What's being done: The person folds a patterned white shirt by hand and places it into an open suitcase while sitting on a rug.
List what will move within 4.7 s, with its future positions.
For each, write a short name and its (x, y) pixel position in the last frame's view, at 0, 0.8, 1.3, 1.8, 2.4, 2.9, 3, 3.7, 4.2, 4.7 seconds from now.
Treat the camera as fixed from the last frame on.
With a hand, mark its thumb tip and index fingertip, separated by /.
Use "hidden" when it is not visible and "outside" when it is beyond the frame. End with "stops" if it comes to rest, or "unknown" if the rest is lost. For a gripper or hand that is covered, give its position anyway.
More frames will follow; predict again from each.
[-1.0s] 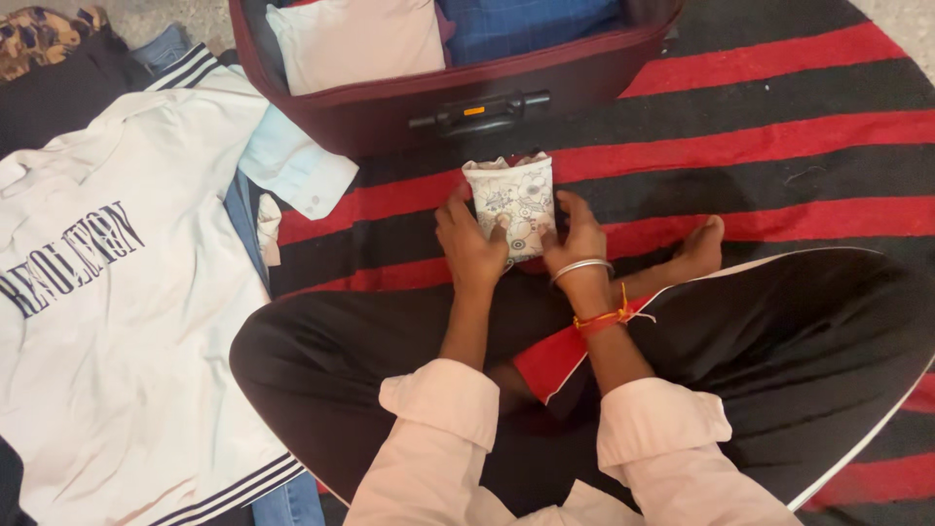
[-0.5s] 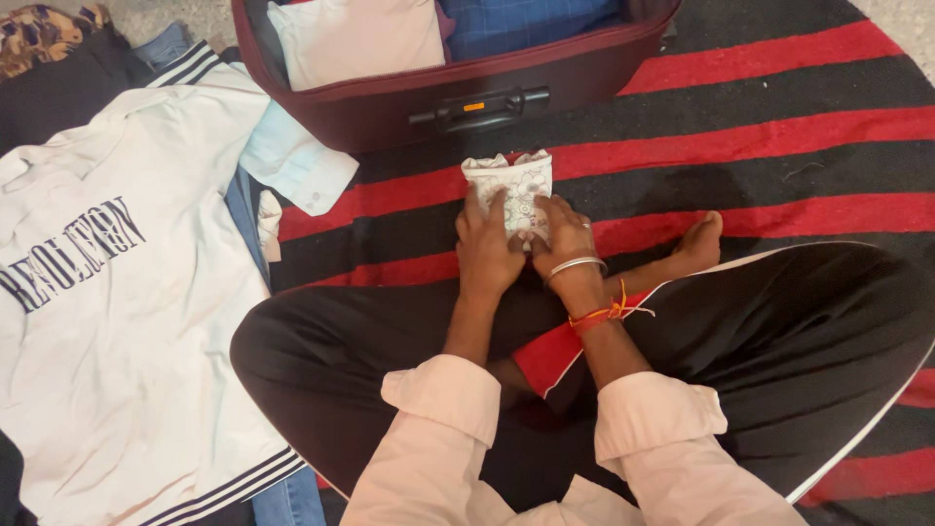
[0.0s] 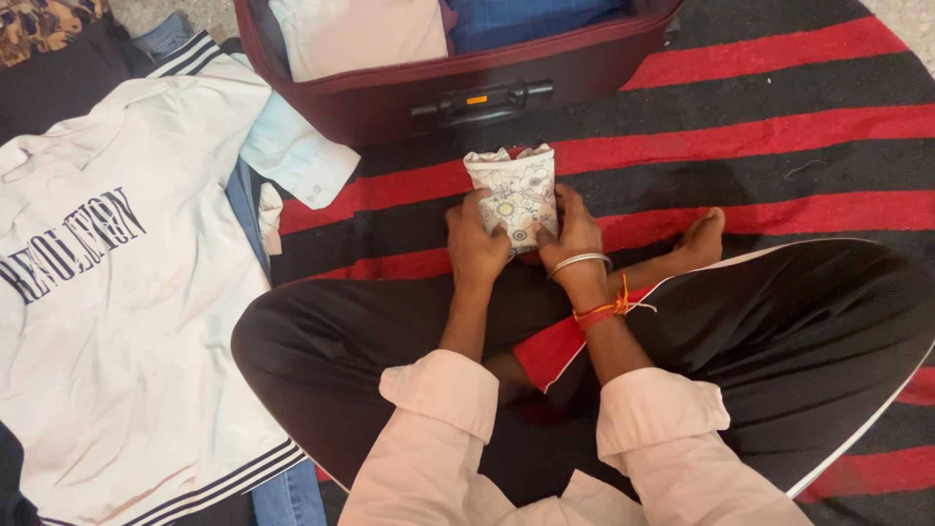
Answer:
folded white patterned shirt: (513, 196) (512, 196) (514, 198) (519, 194) (543, 93) outside outside outside outside outside
left hand: (501, 227)/(483, 189) (501, 225)/(479, 193) (508, 217)/(481, 186) (514, 220)/(487, 182) (541, 166)/(498, 93) outside outside (578, 12)/outside (579, 24)/(569, 31) (581, 8)/(576, 0)
right hand: (539, 226)/(561, 185) (539, 221)/(555, 193) (546, 214)/(554, 196) (550, 210)/(557, 188) (591, 143)/(603, 86) outside outside outside (612, 11)/(608, 0) (619, 30)/(622, 3)

